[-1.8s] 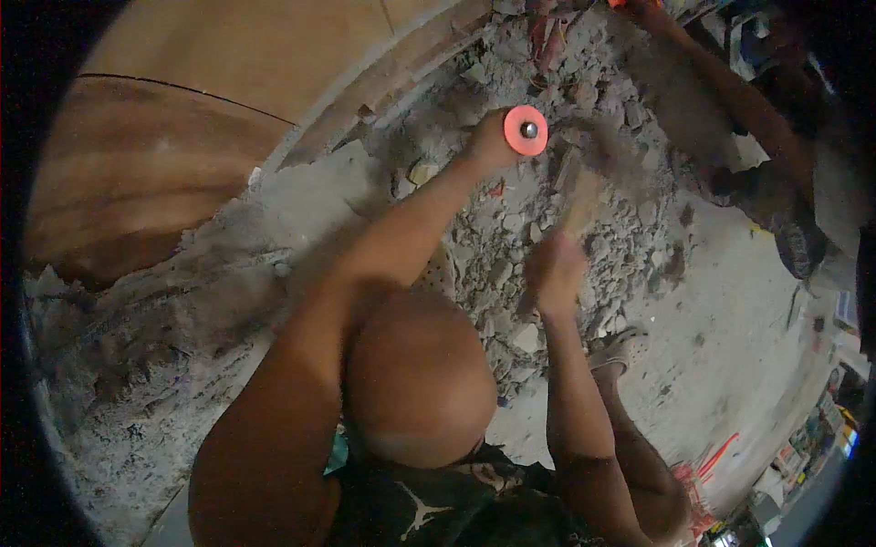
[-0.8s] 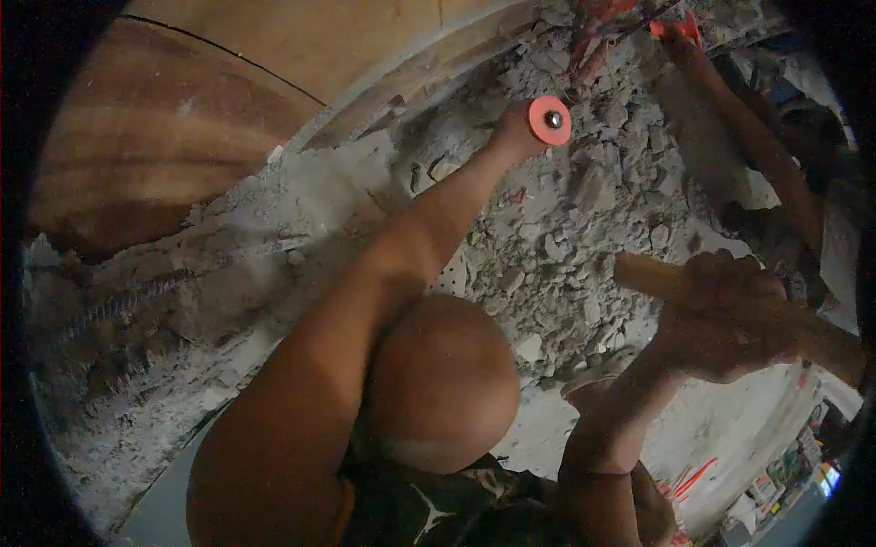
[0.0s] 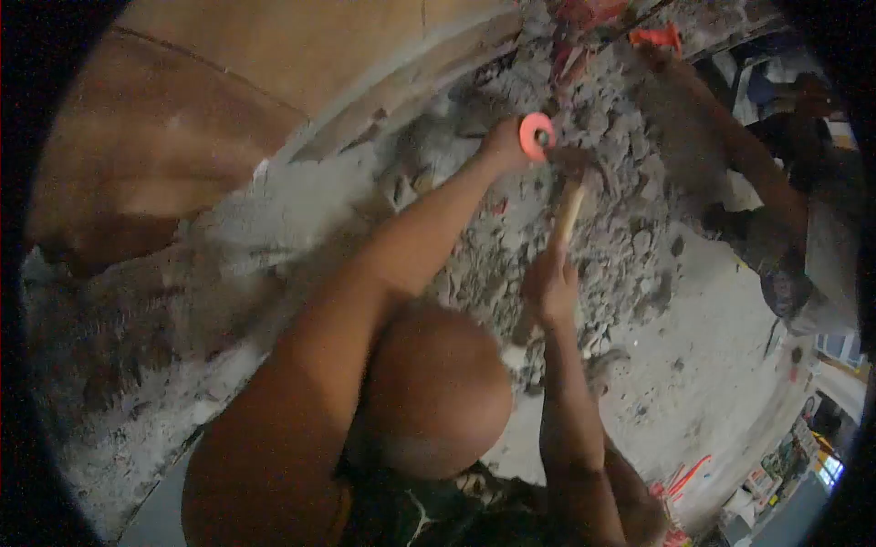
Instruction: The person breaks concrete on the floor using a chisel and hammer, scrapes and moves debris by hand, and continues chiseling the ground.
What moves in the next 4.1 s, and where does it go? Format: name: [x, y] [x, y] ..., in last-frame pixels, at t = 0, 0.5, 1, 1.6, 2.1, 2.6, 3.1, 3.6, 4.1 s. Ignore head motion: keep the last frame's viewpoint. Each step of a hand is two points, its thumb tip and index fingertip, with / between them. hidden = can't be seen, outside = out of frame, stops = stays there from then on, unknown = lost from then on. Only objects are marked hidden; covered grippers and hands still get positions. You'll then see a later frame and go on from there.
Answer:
steel chisel with orange grip and guard: [530, 137] [533, 138] [543, 153] [539, 138] [540, 142] [550, 147] [537, 201] [527, 133] [520, 150]
claw hammer with wooden handle: [565, 223] [656, 236] [721, 293] [698, 281] [696, 272] [594, 272] [573, 283] [642, 264] [567, 238]
left hand: [553, 147]/[551, 129] [542, 144]/[540, 126] [550, 160]/[547, 145] [550, 146]/[547, 131] [551, 150]/[550, 135] [566, 154]/[563, 139] [537, 204]/[541, 190] [542, 141]/[540, 121] [533, 162]/[531, 139]
right hand: [561, 242]/[541, 266] [608, 234]/[602, 229] [721, 308]/[694, 253] [696, 287]/[685, 254] [706, 283]/[676, 251] [594, 276]/[568, 294] [572, 295]/[547, 313] [644, 274]/[605, 272] [561, 255]/[537, 270]

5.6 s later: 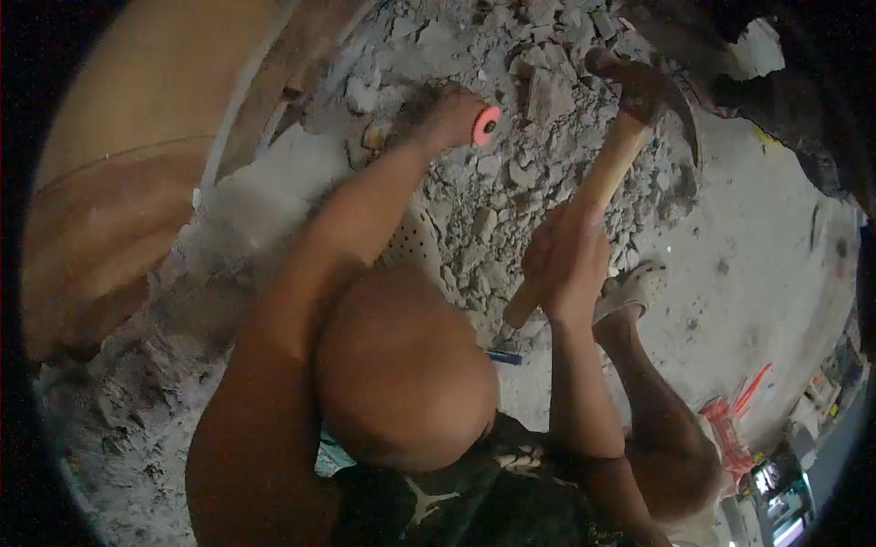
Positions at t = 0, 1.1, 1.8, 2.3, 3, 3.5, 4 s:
steel chisel with orange grip and guard: [480, 124] [481, 124] [503, 119] [505, 111] [513, 107] stops
claw hammer with wooden handle: [600, 185] [619, 185] [610, 212] [563, 212] [712, 269] [654, 238] [583, 218]
left hand: [483, 126]/[483, 109] [494, 134]/[500, 113] [503, 130]/[503, 105] [513, 124]/[512, 106] [513, 117]/[517, 101] [522, 116]/[524, 101] [515, 117]/[515, 102]
right hand: [600, 203]/[553, 224] [608, 196]/[570, 212] [570, 212]/[556, 233] [533, 221]/[532, 233] [688, 241]/[667, 230] [622, 223]/[609, 235] [556, 225]/[552, 234]

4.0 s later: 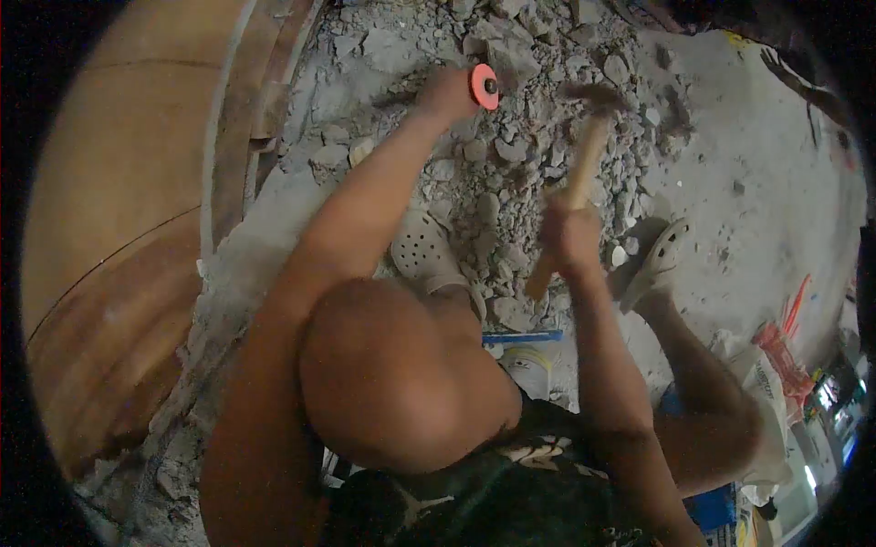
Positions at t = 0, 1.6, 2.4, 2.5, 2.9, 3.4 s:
steel chisel with orange grip and guard: [478, 88] [475, 88] [471, 93] [471, 93] [471, 92] [384, 96]
claw hammer with wooden handle: [580, 178] [585, 182] [525, 184] [571, 183] [571, 186] [578, 199]
left hand: [483, 96]/[479, 81] [480, 97]/[478, 82] [477, 97]/[472, 84] [477, 97]/[472, 84] [480, 97]/[474, 87] [403, 99]/[400, 82]
right hand: [555, 192]/[554, 202] [581, 177]/[587, 181] [501, 199]/[496, 209] [542, 212]/[541, 217] [541, 180]/[532, 184] [560, 214]/[560, 223]

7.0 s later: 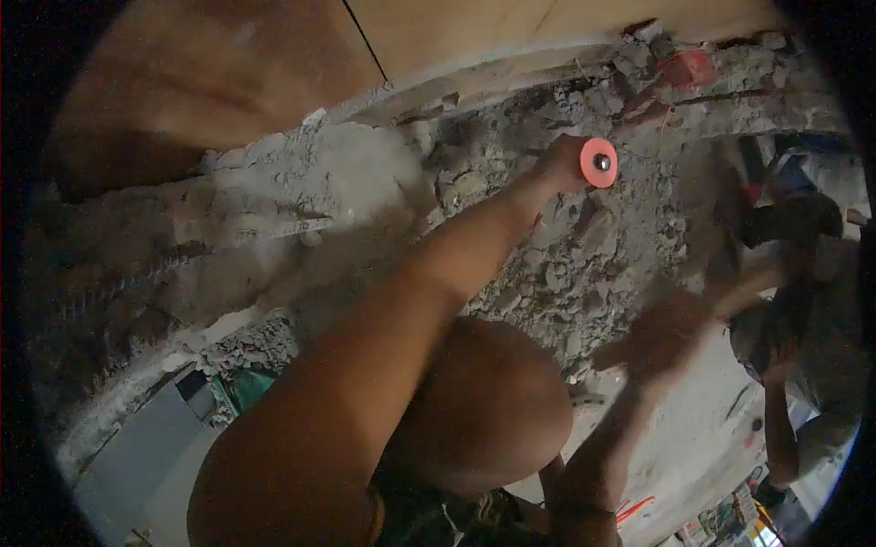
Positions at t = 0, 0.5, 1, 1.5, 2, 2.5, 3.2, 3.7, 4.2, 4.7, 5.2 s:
steel chisel with orange grip and guard: [590, 161] [589, 158] [589, 144] [565, 155] [537, 325] [692, 261] [617, 225] [526, 141] [519, 136] [495, 183] [524, 156]
claw hammer with wooden handle: [712, 309] [633, 267] [622, 245] [603, 383] [635, 478] [561, 500] [549, 460] [552, 456] [553, 456] [558, 458] [555, 474]
left hand: [600, 171]/[602, 155] [607, 174]/[608, 154] [606, 155]/[605, 140] [575, 171]/[575, 152] [541, 337]/[554, 320] [746, 280]/[722, 246] [672, 239]/[665, 225] [553, 124]/[543, 122] [548, 114]/[538, 116] [512, 165]/[503, 168] [539, 155]/[532, 153]
right hand: [702, 316]/[684, 307] [625, 291]/[607, 295] [620, 255]/[598, 269] [601, 408]/[574, 423] [615, 508]/[612, 504] [560, 515]/[574, 508] [550, 471]/[565, 457] [553, 480]/[568, 459] [554, 481]/[570, 463] [559, 485]/[573, 465] [563, 495]/[569, 480]

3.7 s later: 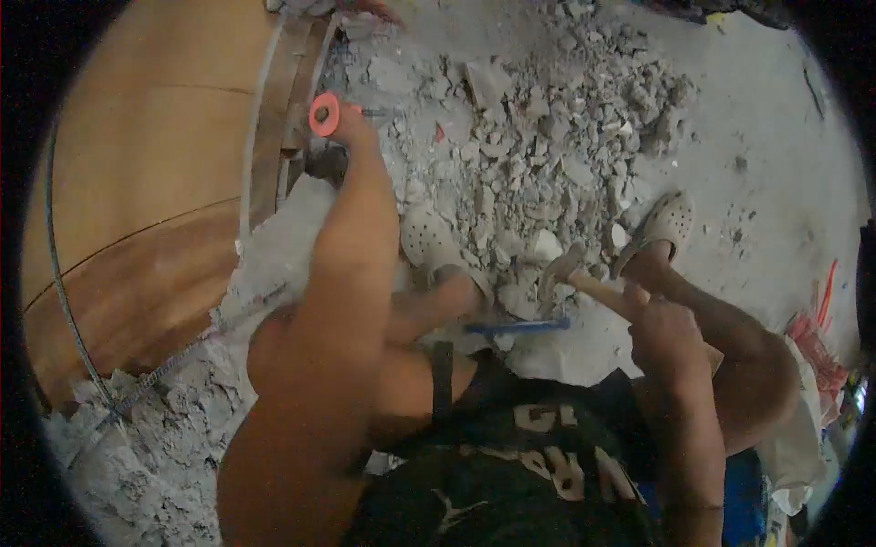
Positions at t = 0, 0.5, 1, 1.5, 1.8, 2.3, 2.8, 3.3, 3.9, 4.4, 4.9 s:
steel chisel with orange grip and guard: [342, 114] [326, 121] [346, 158] [349, 122] [341, 144] [335, 125] [343, 108] [335, 89] [299, 116] [299, 107] [320, 78]
claw hammer with wooden handle: [616, 301] [609, 301] [619, 299] [623, 321] [627, 318] [632, 331] [614, 321] [629, 307] [628, 302] [620, 300] [614, 296]
left hand: [336, 88]/[334, 93] [316, 94]/[319, 100] [335, 140]/[339, 146] [355, 109]/[352, 113] [353, 126]/[351, 131] [344, 112]/[340, 117] [348, 85]/[347, 90] [343, 75]/[335, 72] [315, 95]/[310, 95] [310, 86]/[314, 91] [326, 49]/[325, 59]
right hand: [642, 328]/[638, 290] [637, 329]/[638, 295] [649, 330]/[647, 293] [657, 340]/[651, 317] [659, 339]/[653, 316] [660, 349]/[655, 324] [646, 343]/[637, 307] [655, 329]/[649, 302] [662, 327]/[655, 298] [657, 331]/[649, 305] [636, 328]/[645, 287]

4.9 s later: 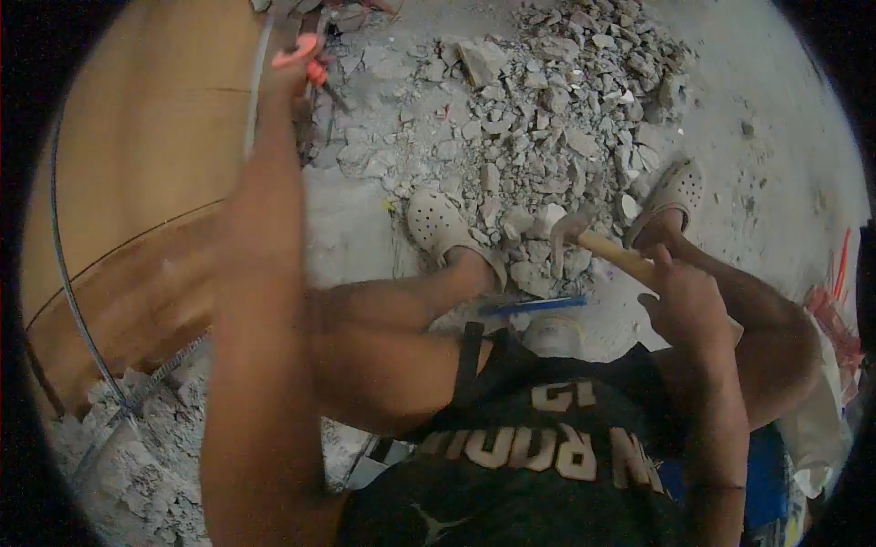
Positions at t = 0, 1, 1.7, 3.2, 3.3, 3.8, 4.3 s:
steel chisel with orange grip and guard: [313, 70] [450, 78] [456, 90] [457, 99] [455, 103] [427, 130] [483, 114]
claw hammer with wooden handle: [627, 263] [536, 117] [484, 144] [491, 153] [508, 143] [569, 139] [554, 139]
left hand: [316, 41]/[317, 51] [465, 80]/[460, 73] [468, 92]/[464, 81] [466, 108]/[465, 97] [465, 113]/[463, 102] [437, 138]/[441, 128] [492, 118]/[493, 101]
right hand: [652, 295]/[659, 252] [534, 114]/[513, 131] [482, 143]/[472, 159] [485, 155]/[479, 176] [504, 146]/[498, 167] [566, 131]/[555, 153] [549, 130]/[546, 156]

